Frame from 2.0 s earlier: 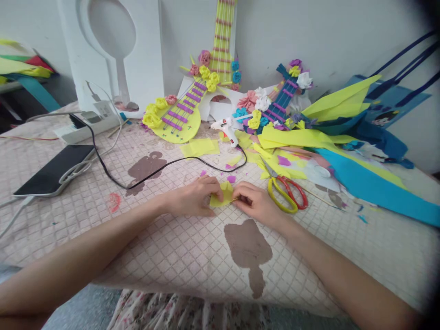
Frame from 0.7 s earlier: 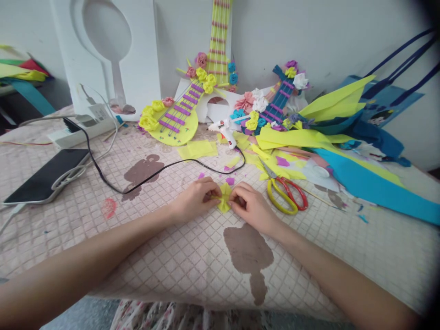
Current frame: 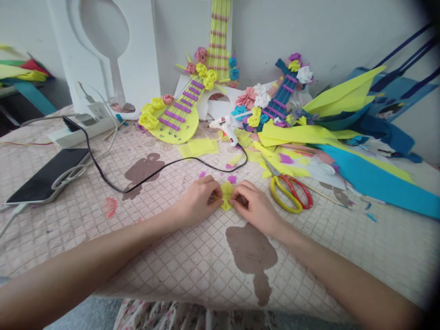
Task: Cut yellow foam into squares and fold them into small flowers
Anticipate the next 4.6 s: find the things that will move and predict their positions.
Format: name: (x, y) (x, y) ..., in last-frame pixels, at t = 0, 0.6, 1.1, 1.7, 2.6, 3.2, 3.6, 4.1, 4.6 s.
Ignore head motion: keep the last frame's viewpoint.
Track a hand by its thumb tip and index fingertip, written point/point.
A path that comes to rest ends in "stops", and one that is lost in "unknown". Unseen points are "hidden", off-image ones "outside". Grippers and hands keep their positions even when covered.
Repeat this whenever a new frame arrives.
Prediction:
right hand: (233, 201)/(234, 203) (233, 200)/(234, 203) (233, 201)/(234, 203) (233, 201)/(233, 203) (233, 201)/(234, 203) (233, 201)/(234, 203) (233, 201)/(234, 203) (232, 202)/(230, 202) (225, 212)/(228, 202)

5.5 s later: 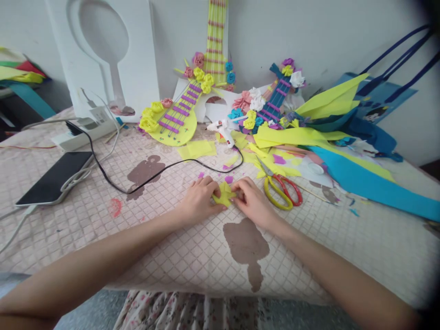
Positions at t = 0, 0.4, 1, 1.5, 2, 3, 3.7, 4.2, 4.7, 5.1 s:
left hand: (226, 208)/(218, 198) (223, 204)/(218, 196) (217, 186)/(213, 185) (225, 191)/(219, 189) (222, 204)/(218, 194) (213, 195)/(216, 185) (213, 203)/(215, 206) (215, 203)/(215, 204) stops
right hand: (233, 198)/(232, 194) (225, 200)/(228, 195) (235, 185)/(236, 188) (229, 190)/(231, 192) (234, 187)/(233, 182) (235, 201)/(227, 202) (232, 205)/(230, 206) (230, 204)/(232, 205) stops

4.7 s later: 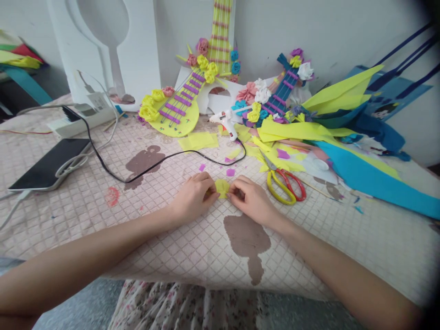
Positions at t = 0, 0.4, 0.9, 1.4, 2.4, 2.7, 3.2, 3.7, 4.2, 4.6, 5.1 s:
yellow foam square: (222, 188) (223, 188) (222, 189) (220, 189) (221, 188) (220, 191) (223, 174) (226, 185) (224, 195) (224, 191) (221, 180)
left hand: (216, 193)/(213, 197) (217, 193)/(213, 196) (215, 195)/(213, 197) (216, 195)/(216, 192) (218, 196)/(214, 188) (217, 184)/(214, 179) (218, 174)/(212, 176) (226, 179)/(222, 179) (228, 185)/(223, 185) (225, 184)/(223, 184) (215, 177)/(212, 177)
right hand: (231, 195)/(233, 198) (231, 195)/(233, 197) (230, 196)/(233, 197) (231, 194)/(232, 194) (227, 194)/(232, 192) (229, 189)/(233, 185) (243, 170)/(236, 172) (230, 187)/(234, 189) (228, 189)/(232, 192) (231, 187)/(234, 189) (230, 192)/(232, 183)

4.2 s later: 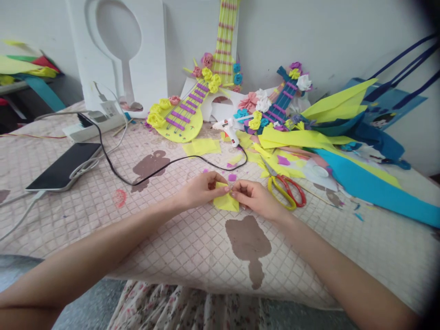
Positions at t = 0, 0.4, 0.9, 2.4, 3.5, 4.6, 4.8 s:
yellow foam square: (226, 199) (226, 196) (223, 185) (223, 192) (224, 192) (221, 190) (226, 191)
left hand: (230, 190)/(225, 189) (227, 188)/(225, 188) (217, 181)/(215, 181) (216, 194)/(215, 196) (218, 193)/(214, 196) (220, 192)/(220, 185) (219, 194)/(221, 193)
right hand: (230, 193)/(234, 197) (232, 192)/(235, 194) (231, 196)/(234, 188) (232, 198)/(233, 201) (231, 197)/(233, 200) (227, 195)/(230, 194) (228, 196)/(229, 188)

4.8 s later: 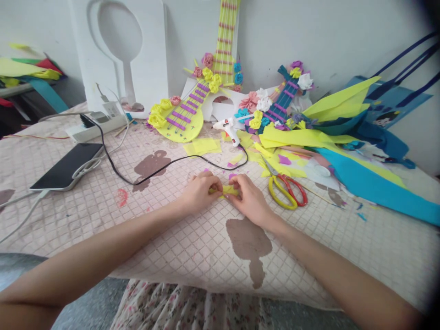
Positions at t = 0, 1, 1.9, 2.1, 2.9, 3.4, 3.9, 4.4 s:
left hand: (220, 193)/(222, 192) (218, 191)/(221, 191) (219, 196)/(220, 192) (216, 191)/(217, 193) (219, 186)/(218, 190) (217, 186)/(215, 188) (214, 185)/(214, 186) (223, 178)/(220, 179)
right hand: (229, 196)/(230, 187) (232, 196)/(231, 194) (232, 195)/(229, 196) (231, 198)/(227, 188) (233, 189)/(234, 191) (232, 187)/(234, 189) (231, 187)/(232, 185) (234, 184)/(234, 186)

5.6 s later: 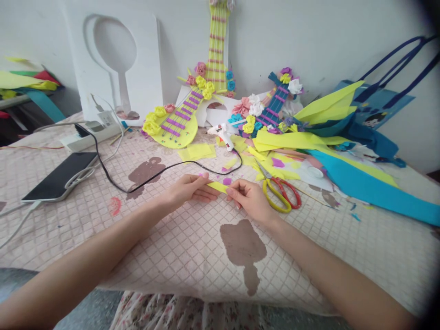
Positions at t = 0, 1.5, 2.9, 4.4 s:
yellow foam square: (219, 187) (230, 180) hidden hidden
left hand: (215, 179)/(218, 190) (226, 177)/(220, 182) (239, 179)/(238, 181) (188, 154)/(192, 158)
right hand: (226, 190)/(229, 195) (269, 189)/(275, 183) (274, 185)/(275, 181) (220, 204)/(218, 208)

